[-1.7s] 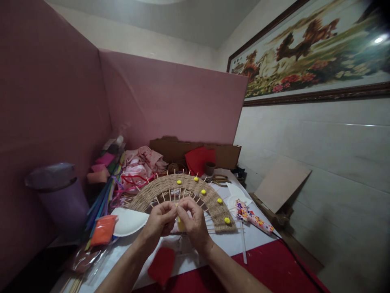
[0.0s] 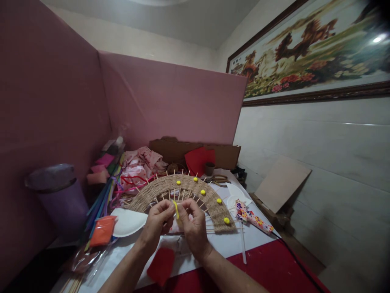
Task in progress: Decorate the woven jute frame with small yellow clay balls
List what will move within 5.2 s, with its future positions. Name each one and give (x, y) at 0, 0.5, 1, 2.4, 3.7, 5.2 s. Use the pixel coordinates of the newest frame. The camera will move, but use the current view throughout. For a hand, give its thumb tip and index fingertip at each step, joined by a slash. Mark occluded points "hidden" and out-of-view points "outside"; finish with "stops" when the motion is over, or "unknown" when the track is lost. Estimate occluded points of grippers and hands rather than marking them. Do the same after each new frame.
yellow clay in clear plastic packet: (177, 212) (177, 212) (174, 210) (175, 208) (176, 208) (175, 204)
left hand: (177, 204)/(170, 214) (177, 204)/(171, 214) (169, 202)/(165, 210) (170, 201)/(169, 209) (171, 203)/(170, 209) (174, 203)/(170, 210)
right hand: (180, 205)/(180, 212) (180, 204)/(177, 206) (170, 218)/(172, 196) (171, 215)/(173, 198) (173, 215)/(174, 197) (178, 215)/(177, 197)

